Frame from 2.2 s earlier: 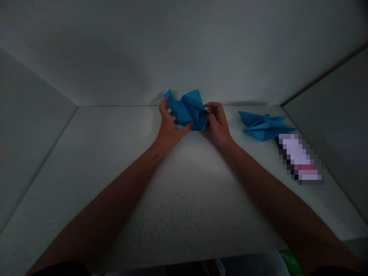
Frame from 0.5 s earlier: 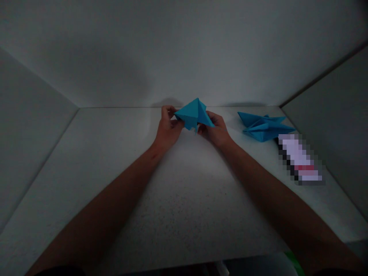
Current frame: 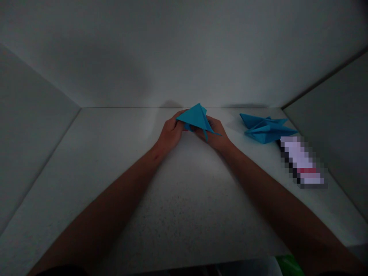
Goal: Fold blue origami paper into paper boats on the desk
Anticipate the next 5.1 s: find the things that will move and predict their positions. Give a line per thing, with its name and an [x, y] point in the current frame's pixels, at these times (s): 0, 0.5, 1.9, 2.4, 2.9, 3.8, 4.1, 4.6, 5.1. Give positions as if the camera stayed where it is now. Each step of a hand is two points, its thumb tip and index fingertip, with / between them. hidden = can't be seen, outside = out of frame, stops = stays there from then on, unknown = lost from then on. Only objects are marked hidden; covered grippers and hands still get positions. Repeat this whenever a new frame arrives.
blue origami paper sheet: [196, 119] [183, 112] [198, 120] [195, 119] [196, 119] [194, 107] [190, 114] [179, 116] [189, 109]
right hand: [191, 130]/[194, 125] [194, 126]/[198, 126] [193, 127]/[195, 121] [199, 119]/[201, 114] [204, 115]/[200, 114] [199, 119]/[197, 116] [197, 122]/[193, 114] [192, 131]/[186, 123] [204, 115]/[203, 107]

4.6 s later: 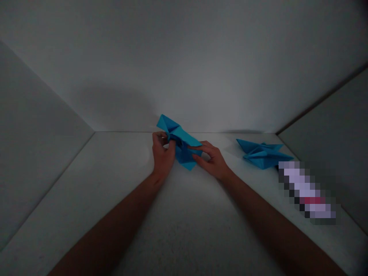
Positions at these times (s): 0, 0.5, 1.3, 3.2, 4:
blue origami paper sheet: [181, 141] [189, 136] [183, 135] [73, 219] [73, 219]
blue paper boat: [266, 159] [266, 159] [266, 159] [240, 133] [190, 163]
left hand: [172, 137]/[166, 138] [170, 131]/[168, 134] [155, 127]/[153, 131] [228, 138]/[221, 139] [186, 140]/[184, 141]
right hand: [192, 156]/[187, 149] [203, 141]/[202, 133] [207, 138]/[205, 131] [195, 138]/[193, 137] [188, 156]/[191, 150]

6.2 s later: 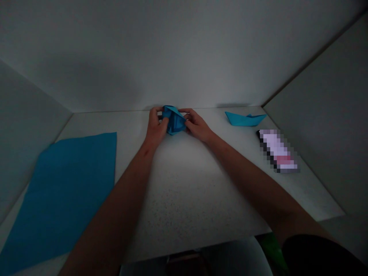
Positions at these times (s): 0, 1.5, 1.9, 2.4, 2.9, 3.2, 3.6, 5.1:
blue paper boat: [174, 120] [170, 134] stops
right hand: [181, 121]/[178, 112] [183, 115]/[178, 112] [179, 122]/[176, 116] [177, 125]/[175, 119] [177, 122]/[176, 119] [178, 121]/[176, 120] stops

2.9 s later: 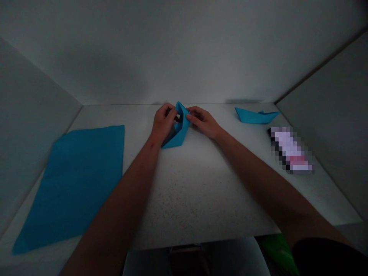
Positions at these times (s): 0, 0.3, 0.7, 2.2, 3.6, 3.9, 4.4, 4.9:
blue paper boat: [178, 128] [179, 129] [178, 130] [178, 131] [185, 117] [190, 107] [187, 109] [182, 108]
left hand: [178, 108]/[174, 114] [178, 107]/[174, 115] [179, 109]/[175, 116] [182, 110]/[180, 115] [165, 95]/[172, 104] [180, 102]/[184, 109] [165, 97]/[169, 105] [157, 97]/[166, 100]
right hand: [185, 116]/[183, 113] [186, 115]/[184, 115] [187, 116]/[184, 115] [184, 117]/[184, 117] [191, 116]/[192, 109] [198, 106]/[196, 104] [197, 106]/[201, 107] [200, 101]/[198, 112]

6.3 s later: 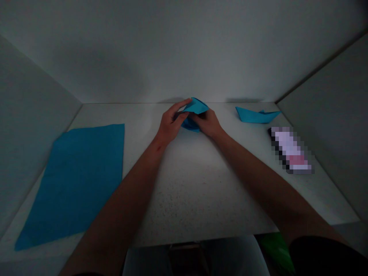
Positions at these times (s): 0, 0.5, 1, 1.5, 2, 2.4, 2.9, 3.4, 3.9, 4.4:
left hand: [189, 112]/[193, 102] [188, 109]/[191, 104] [186, 109]/[189, 105] [186, 109]/[190, 105] [186, 108]/[189, 105] [186, 109]/[189, 105] [187, 106]/[189, 105] [185, 107]/[188, 104] [185, 106]/[187, 105] [183, 105]/[186, 104]

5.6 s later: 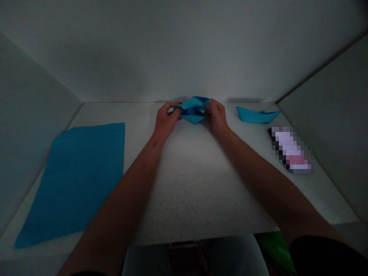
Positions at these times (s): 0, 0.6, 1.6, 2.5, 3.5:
blue paper boat: [193, 110] [190, 106] [192, 124] [212, 161] [208, 204]
left hand: [182, 106]/[181, 106] [172, 98]/[171, 101] [179, 105]/[175, 111] [180, 157]/[177, 154] [201, 200]/[197, 182]
right hand: [207, 98]/[209, 110] [218, 92]/[214, 102] [201, 125]/[209, 123] [228, 164]/[227, 164] [226, 195]/[230, 195]

